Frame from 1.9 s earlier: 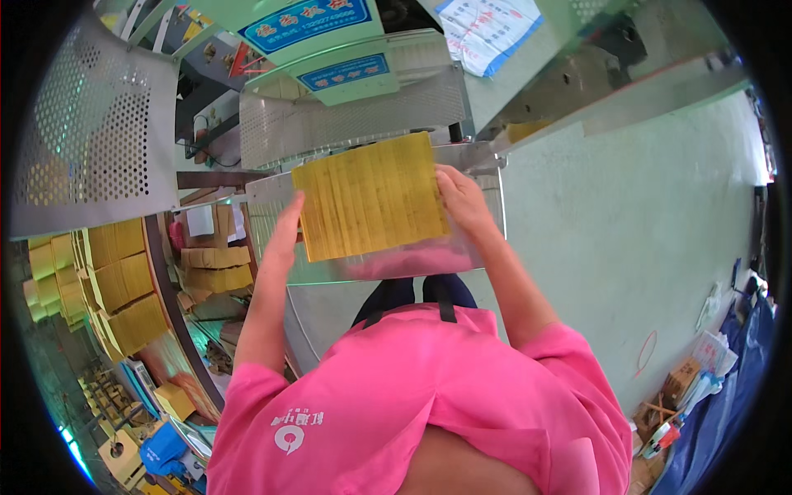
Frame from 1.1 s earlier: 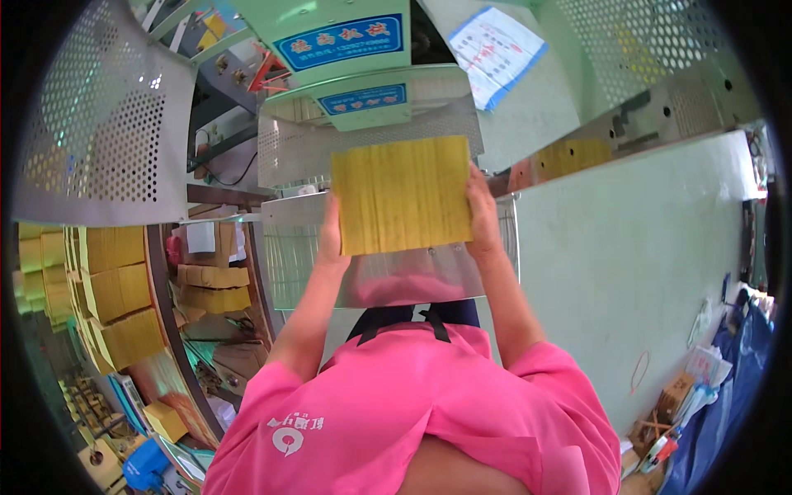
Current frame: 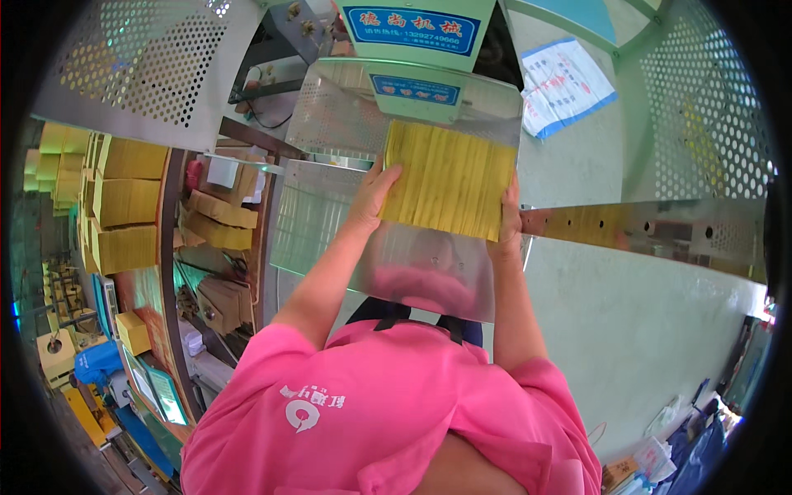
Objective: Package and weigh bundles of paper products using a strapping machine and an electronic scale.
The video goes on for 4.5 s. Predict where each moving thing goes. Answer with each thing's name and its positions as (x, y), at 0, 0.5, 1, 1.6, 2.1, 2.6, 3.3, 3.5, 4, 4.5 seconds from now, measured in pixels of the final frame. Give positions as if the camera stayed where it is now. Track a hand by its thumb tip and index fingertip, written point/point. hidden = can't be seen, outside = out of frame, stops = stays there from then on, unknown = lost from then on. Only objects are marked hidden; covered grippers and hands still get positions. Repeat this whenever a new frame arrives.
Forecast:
yellow paper bundle: (447, 179) (455, 179) (450, 180) (406, 217) (415, 218) (392, 221) (520, 402) (537, 408) (592, 366) (636, 352)
left hand: (394, 168)/(398, 149) (412, 166)/(416, 154) (405, 162)/(414, 154) (333, 208)/(337, 200) (355, 213)/(354, 212) (344, 204)/(361, 204) (548, 378)/(544, 375) (576, 382)/(569, 376) (628, 339)/(615, 346) (668, 333)/(654, 336)
right hand: (507, 191)/(501, 160) (515, 187)/(494, 175) (509, 186)/(491, 170) (486, 238)/(482, 231) (480, 220)/(475, 219) (452, 231)/(454, 216) (536, 426)/(536, 416) (546, 428)/(545, 418) (594, 390)/(594, 382) (635, 375)/(634, 367)

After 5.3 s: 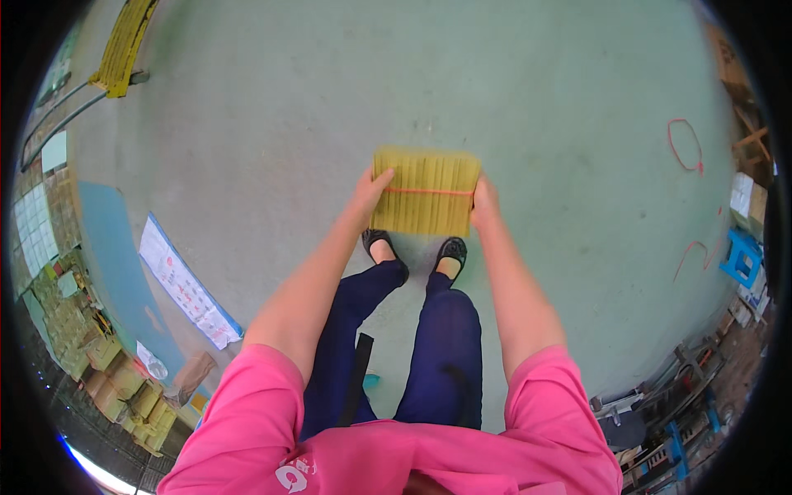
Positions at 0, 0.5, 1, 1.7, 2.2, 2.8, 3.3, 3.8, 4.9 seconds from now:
yellow paper bundle: (424, 193) (415, 155) (415, 155) hidden hidden hidden hidden hidden hidden
left hand: (395, 172)/(388, 167) (329, 247)/(317, 228) (415, 424)/(419, 423) (513, 441)/(519, 431) outside outside stops
right hand: (477, 166)/(462, 166) (462, 179)/(471, 172) (434, 369)/(430, 354) (404, 408)/(404, 401) (397, 478)/(400, 473) outside outside outside outside

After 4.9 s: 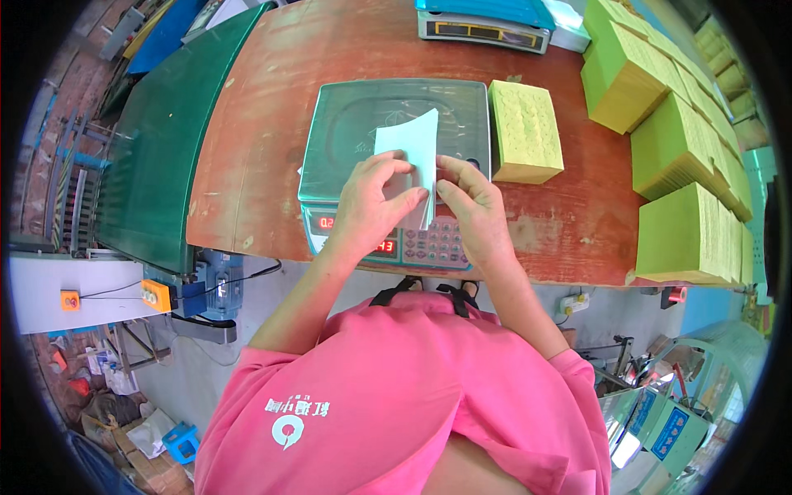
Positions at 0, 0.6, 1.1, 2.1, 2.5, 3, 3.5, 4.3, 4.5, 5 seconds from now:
left hand: (420, 191)/(406, 169) (414, 148)/(410, 151) (426, 154)/(413, 156) (407, 163)/(409, 161) (413, 158)/(412, 155) (412, 161)/(413, 159) (412, 163)/(413, 167) stops
right hand: (443, 185)/(437, 161) (426, 181)/(425, 157) (433, 185)/(432, 162) (436, 187)/(431, 158) (434, 191)/(430, 158) (444, 190)/(441, 156) (432, 177)/(429, 157) (430, 166)/(429, 172) (426, 171)/(428, 176) (428, 173)/(428, 182)

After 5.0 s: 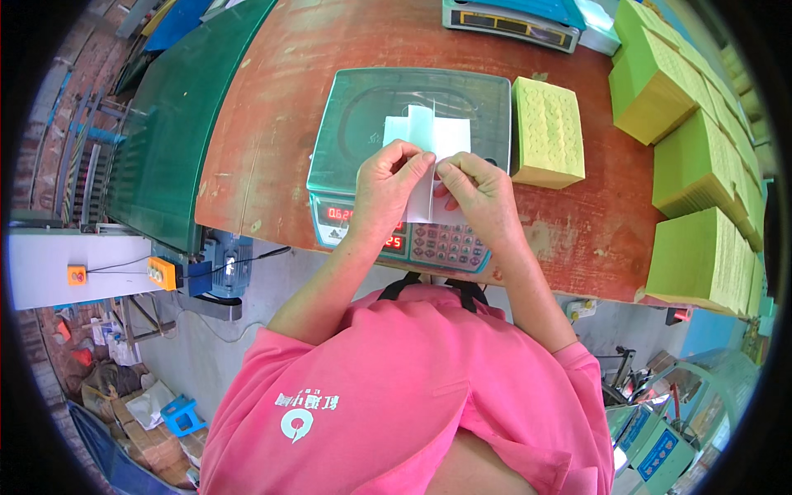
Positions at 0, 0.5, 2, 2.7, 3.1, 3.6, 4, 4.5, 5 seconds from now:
yellow paper bundle: (692, 257) (692, 257) (692, 257) (692, 257) (692, 257) (692, 257) (683, 276) (689, 309) (647, 313)
stack of white paper sheets: (422, 158) (420, 160) (497, 190) stops
white paper sheet: hidden (416, 138) (733, 241) (709, 246) (710, 246) (710, 250) (703, 262) (701, 314) hidden
white paper sheet: hidden (445, 172) (606, 295) (613, 308) (609, 310) (620, 321) (644, 312) (640, 333) (624, 380)
left hand: (431, 156)/(426, 164) (427, 156)/(427, 163) (725, 236)/(722, 234) (708, 238)/(702, 211) (708, 239)/(702, 213) (732, 221)/(730, 195) (714, 232)/(711, 207) (710, 283)/(718, 260) (675, 285)/(672, 280)
right hand: (441, 170)/(441, 180) (441, 167)/(440, 174) (618, 307)/(619, 310) (624, 314)/(623, 317) (619, 317)/(619, 320) (631, 326)/(631, 324) (651, 318)/(654, 309) (639, 329)/(641, 322) (629, 383)/(637, 370)

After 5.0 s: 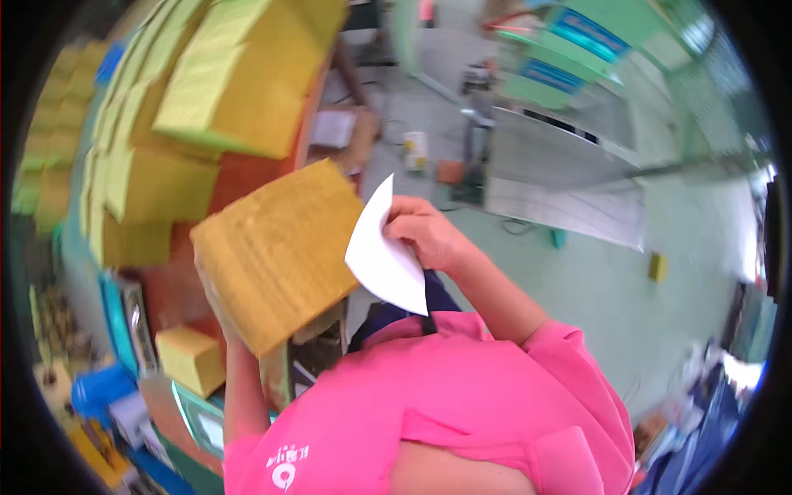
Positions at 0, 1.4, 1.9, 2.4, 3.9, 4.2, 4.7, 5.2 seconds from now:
yellow paper bundle: (280, 252) (568, 213) (577, 210) (578, 213) (602, 142) (602, 139) stops
white paper sheet: (384, 251) (598, 226) (604, 225) (611, 224) hidden hidden hidden hidden
left hand: (229, 239)/(243, 211) (536, 180)/(538, 178) (543, 180)/(546, 185) (545, 183)/(551, 187) (584, 121)/(570, 116) (586, 122)/(570, 112) (589, 122)/(574, 113) (591, 122)/(580, 121)
right hand: (394, 233)/(373, 222) (607, 220)/(604, 206) (620, 215)/(610, 208) (626, 212)/(614, 205) (645, 160)/(632, 148) (639, 156)/(629, 143) stops

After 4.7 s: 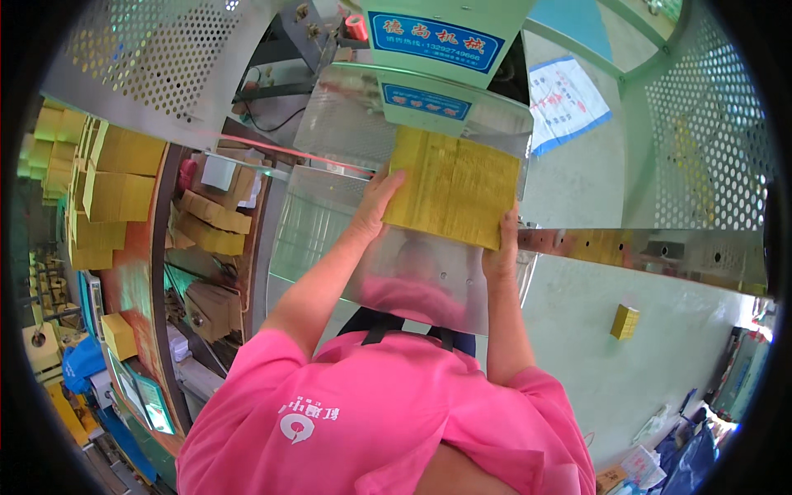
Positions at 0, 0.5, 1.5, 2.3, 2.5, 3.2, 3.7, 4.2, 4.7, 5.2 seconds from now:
yellow paper bundle: (450, 188) (466, 188) (424, 229) (406, 258) (414, 252) (422, 263) (492, 357) (573, 416) (620, 407) (623, 387)
white paper sheet: hidden hidden hidden hidden hidden hidden hidden (595, 396) (639, 387) (638, 369)
white paper sheet: hidden hidden (478, 242) (469, 260) (476, 259) (473, 298) hidden hidden hidden hidden
left hand: (404, 174)/(408, 158) (416, 171)/(421, 166) (371, 228)/(371, 222) (350, 237)/(359, 217) (328, 215)/(342, 209) (362, 214)/(371, 215) (500, 326)/(499, 318) (605, 402)/(600, 396) (648, 392)/(644, 385) (643, 381)/(638, 374)
right hand: (511, 214)/(505, 187) (518, 215)/(513, 192) (469, 251)/(472, 225) (463, 268)/(480, 237) (499, 249)/(499, 228) (481, 290)/(475, 282) (521, 384)/(517, 367) (570, 435)/(570, 424) (611, 425)/(611, 416) (615, 404)/(614, 397)

